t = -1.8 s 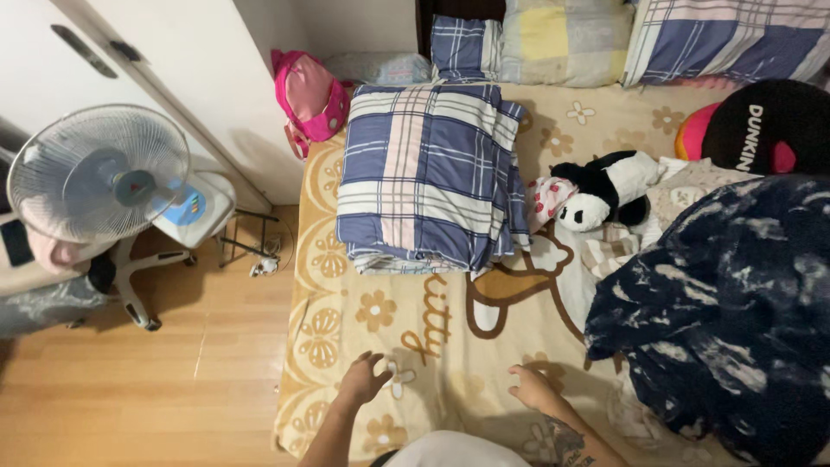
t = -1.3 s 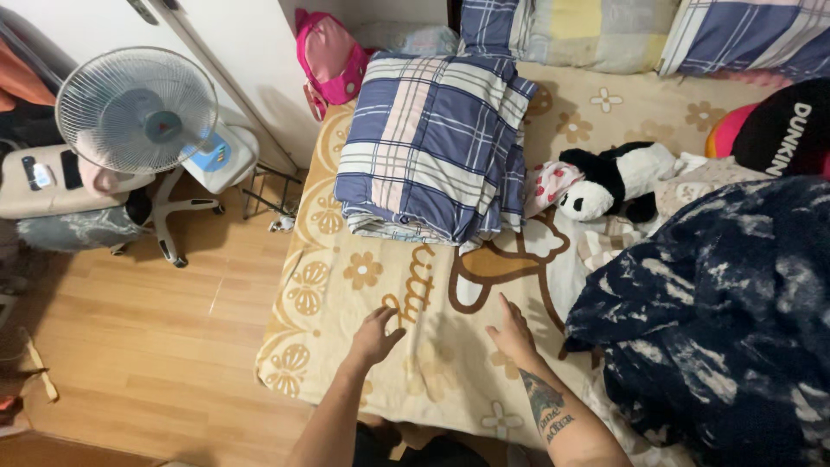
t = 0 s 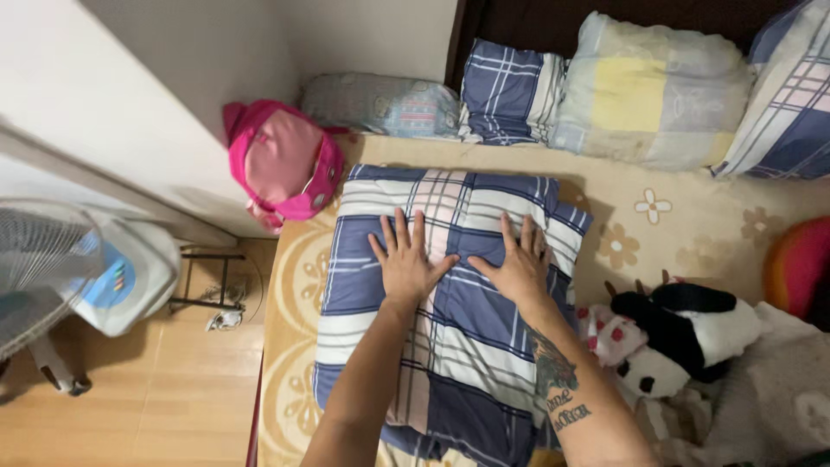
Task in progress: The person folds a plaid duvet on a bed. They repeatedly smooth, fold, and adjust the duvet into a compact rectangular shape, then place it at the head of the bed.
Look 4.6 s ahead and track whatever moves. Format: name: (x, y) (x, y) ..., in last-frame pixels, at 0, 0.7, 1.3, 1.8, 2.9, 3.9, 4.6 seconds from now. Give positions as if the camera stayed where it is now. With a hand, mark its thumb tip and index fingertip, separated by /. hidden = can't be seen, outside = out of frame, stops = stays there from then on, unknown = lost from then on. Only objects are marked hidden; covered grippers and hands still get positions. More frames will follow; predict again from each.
blue plaid duvet: (444, 305) (463, 266) (446, 240) (433, 265) (434, 294) (424, 301) (426, 293)
left hand: (458, 260)/(416, 212) (476, 244)/(443, 202) (474, 235)/(441, 198) (465, 245)/(418, 221) (402, 343)/(355, 327) (324, 322)/(302, 303) (424, 329)/(398, 309)
right hand: (472, 263)/(506, 214) (479, 250)/(517, 202) (474, 238)/(503, 189) (542, 170)/(550, 140) (500, 254)/(534, 233) (489, 244)/(511, 207) (446, 236)/(453, 222)

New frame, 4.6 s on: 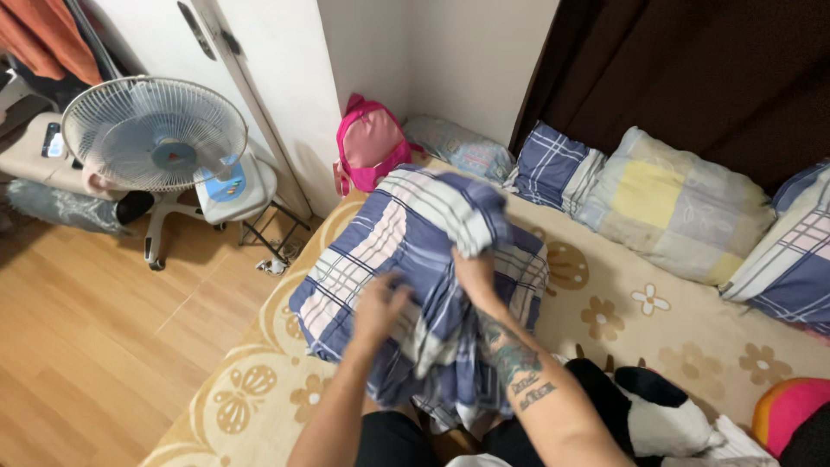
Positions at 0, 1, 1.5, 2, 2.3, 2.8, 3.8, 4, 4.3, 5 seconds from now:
blue plaid duvet: (421, 285) (648, 385) (630, 229) (575, 222) (592, 228) (568, 223) (525, 228) (547, 226) (574, 219) (546, 195)
small pink backpack: (371, 143) (371, 143) (371, 143) (371, 143) (371, 143) (371, 143) (371, 143) (371, 143) (371, 143) (366, 161)
left hand: (409, 291)/(396, 274) (509, 327)/(482, 304) (479, 168)/(460, 135) (481, 232)/(466, 194) (523, 276)/(512, 229) (655, 285)/(674, 229) (674, 252)/(669, 208) (653, 247)/(647, 211) (519, 248)/(508, 213) (352, 160)/(345, 157)
right hand: (452, 243)/(461, 237) (784, 362)/(827, 365) outside (718, 243)/(778, 234) (655, 291)/(701, 271) (725, 259)/(784, 243) (693, 252)/(733, 244) (707, 248)/(744, 239) (597, 257)/(623, 234) (417, 211)/(434, 177)

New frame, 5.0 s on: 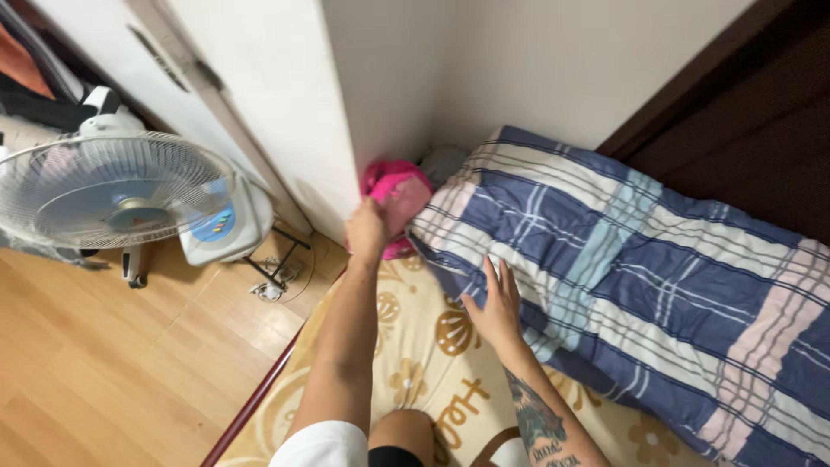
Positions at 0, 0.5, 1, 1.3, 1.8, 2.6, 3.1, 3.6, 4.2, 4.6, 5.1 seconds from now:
blue plaid duvet: (629, 285) (670, 309) (670, 309) (682, 299) (655, 288) (614, 232) (587, 224) (563, 231) (575, 231) (602, 258) (604, 254)
small pink backpack: (396, 201) (419, 295) (587, 437) (582, 461) stops
left hand: (381, 209)/(371, 203) (448, 301)/(447, 290) (584, 382)/(576, 363) (505, 233)/(474, 211) (499, 232)/(457, 220) (470, 206)/(470, 159) (479, 204)/(474, 155) (467, 191)/(452, 142) (458, 223)/(443, 184) (446, 278)/(454, 228) (507, 216)/(493, 176)
right hand: (465, 297)/(489, 257) (472, 313)/(495, 259) (612, 373)/(623, 358) (594, 345)/(636, 310) (541, 345)/(554, 310) (497, 141)/(514, 107) (502, 206)/(535, 167) (508, 218)/(537, 187) (500, 210)/(520, 186) (506, 331)/(518, 281) (533, 255)/(553, 224)

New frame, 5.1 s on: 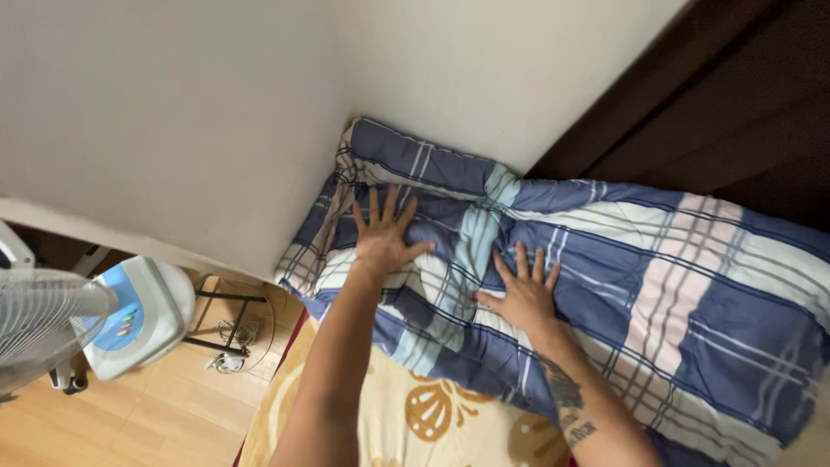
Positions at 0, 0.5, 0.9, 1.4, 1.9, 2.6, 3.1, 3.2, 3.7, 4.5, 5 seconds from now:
blue plaid duvet: (551, 292) (544, 295) (544, 303) (543, 303) (569, 316) (545, 317) (564, 318) (565, 320) (547, 363) outside outside
left hand: (435, 252)/(413, 204) (435, 248)/(410, 209) (430, 244)/(411, 213) (521, 315)/(485, 270) (698, 422)/(682, 333) (480, 388)/(500, 333) (429, 353)/(427, 295) (441, 348)/(427, 283) (465, 326)/(479, 300) outside outside
right hand: (475, 293)/(496, 249) (483, 272)/(497, 244) (483, 267)/(498, 245) (744, 372)/(821, 391) (700, 380)/(728, 351) (556, 440)/(585, 397) (615, 351)/(621, 328) (627, 354)/(629, 330) (821, 429)/(825, 386) outside outside

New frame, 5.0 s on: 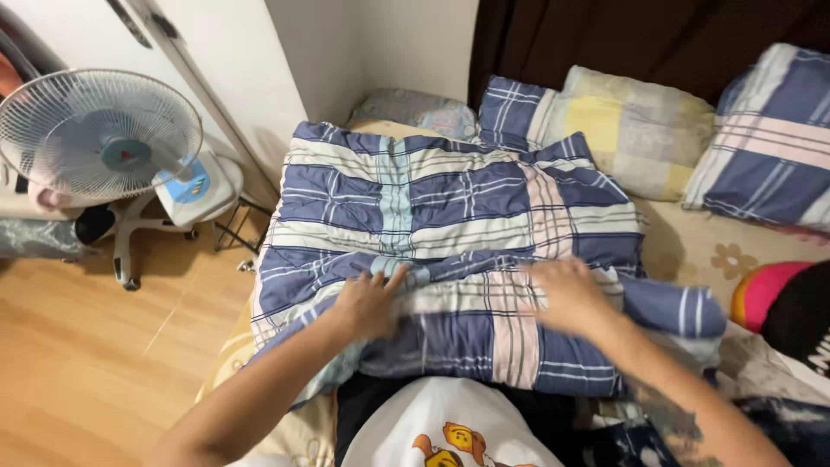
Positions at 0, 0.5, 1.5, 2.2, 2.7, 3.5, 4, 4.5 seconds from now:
blue plaid duvet: (454, 259) (448, 251) (471, 232) (492, 228) (551, 154) (488, 186) (488, 233) (487, 208)
left hand: (386, 329)/(399, 270) (392, 271)/(414, 253) (442, 239)/(443, 216) (385, 218)/(392, 168) (441, 31)/(452, 14) (367, 266)/(383, 241) (315, 331)/(334, 305) (370, 240)/(364, 199)
right hand: (531, 311)/(525, 267) (431, 310)/(428, 243) (520, 247)/(514, 189) (598, 233)/(593, 200) (751, 86)/(748, 77) (722, 339)/(717, 304) (673, 360)/(675, 339) (586, 296)/(608, 248)

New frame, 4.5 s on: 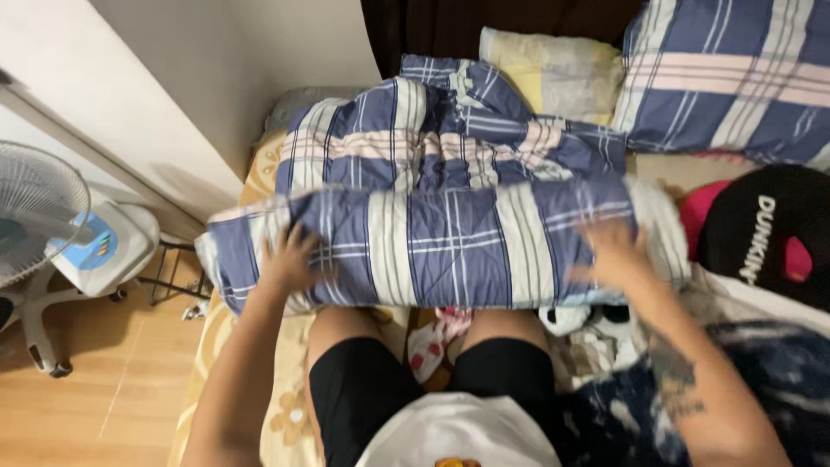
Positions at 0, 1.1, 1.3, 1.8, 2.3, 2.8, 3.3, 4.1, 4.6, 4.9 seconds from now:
blue plaid duvet: (447, 208) (436, 243) (432, 242) (447, 231) (446, 226) (440, 238) (433, 255) (424, 197) (417, 195) (411, 212)
left hand: (331, 271)/(314, 229) (259, 284)/(242, 271) (295, 229)/(270, 202) (277, 210)/(257, 194) (356, 197)/(337, 165) (335, 303)/(322, 263) (292, 335)/(299, 300) (335, 230)/(320, 194) (299, 243)/(263, 198) (311, 272)/(295, 236)
right hand: (567, 277)/(578, 222) (573, 295)/(565, 262) (531, 202)/(534, 170) (626, 148)/(647, 141) (568, 176)/(587, 155) (542, 309)/(543, 265) (537, 338)/(525, 291) (516, 219)/(527, 173) (545, 232)/(546, 187) (548, 210)/(549, 189)

